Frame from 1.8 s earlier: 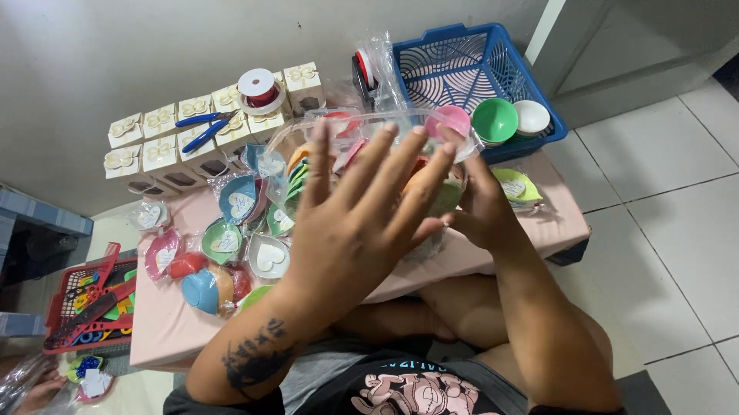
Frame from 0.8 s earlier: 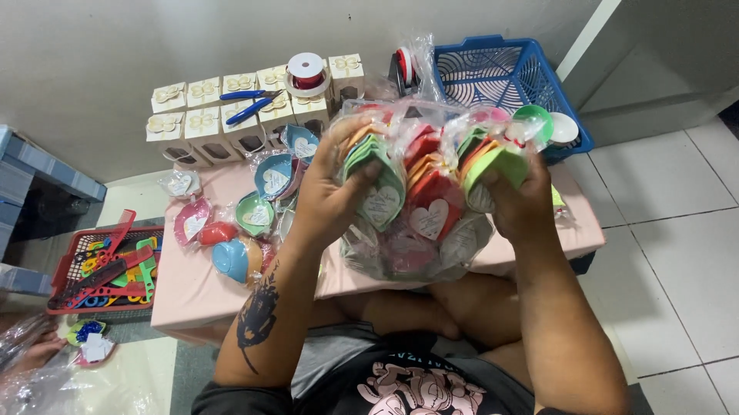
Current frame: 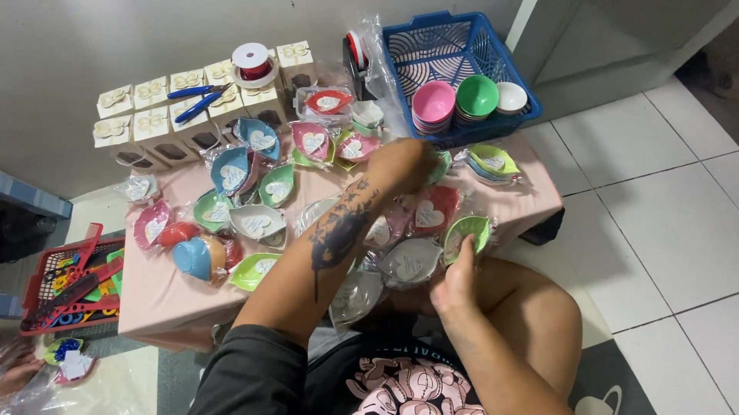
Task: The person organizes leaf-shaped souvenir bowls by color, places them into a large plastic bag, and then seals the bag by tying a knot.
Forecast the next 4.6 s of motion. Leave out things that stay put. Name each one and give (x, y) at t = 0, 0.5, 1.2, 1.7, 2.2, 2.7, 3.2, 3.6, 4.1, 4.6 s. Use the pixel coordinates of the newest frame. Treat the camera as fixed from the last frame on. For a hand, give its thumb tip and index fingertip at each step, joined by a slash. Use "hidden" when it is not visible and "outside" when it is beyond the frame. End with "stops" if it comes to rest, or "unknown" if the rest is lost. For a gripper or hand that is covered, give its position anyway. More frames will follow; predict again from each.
clear plastic bag of colorful leaf-shaped bowls: (404, 236) (405, 230) (400, 231) (404, 233) (409, 223) (378, 170) (367, 164) (356, 161) (354, 139) (349, 131)
left hand: (434, 170)/(428, 162) (456, 186)/(427, 157) (481, 212)/(433, 160) (459, 172)/(431, 154) (421, 165)/(396, 140) (338, 191)/(311, 128) (336, 172)/(322, 123) (334, 177)/(322, 117) (287, 139)/(313, 104) (276, 120)/(302, 92)
right hand: (469, 228)/(455, 230) (455, 222)/(465, 227) (443, 230)/(463, 232) (460, 218)/(476, 237) (470, 201)/(490, 187) (440, 162)/(447, 116) (404, 198)/(388, 111) (375, 177)/(359, 121) (338, 169)/(298, 122) (343, 168)/(287, 127)

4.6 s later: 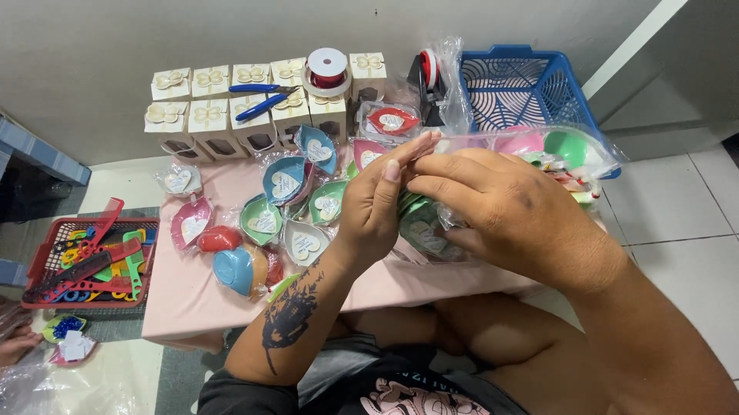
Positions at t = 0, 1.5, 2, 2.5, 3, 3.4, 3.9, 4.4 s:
clear plastic bag of colorful leaf-shaped bowls: (479, 196) (491, 203) (487, 205) (493, 209) (497, 208) (495, 207) (487, 208) (486, 216)
left hand: (397, 168)/(427, 140) (443, 241)/(369, 128) (461, 264)/(429, 146) (461, 250)/(444, 149) (552, 242)/(539, 143) (569, 232)/(583, 170) (567, 235)/(585, 183) (558, 219)/(573, 176)
right hand: (456, 230)/(414, 181) (460, 248)/(425, 178) (478, 232)/(478, 168) (522, 256)/(518, 154) (566, 239)/(558, 149) (607, 175)/(586, 154) (559, 150)/(550, 140) (566, 168)/(564, 157)

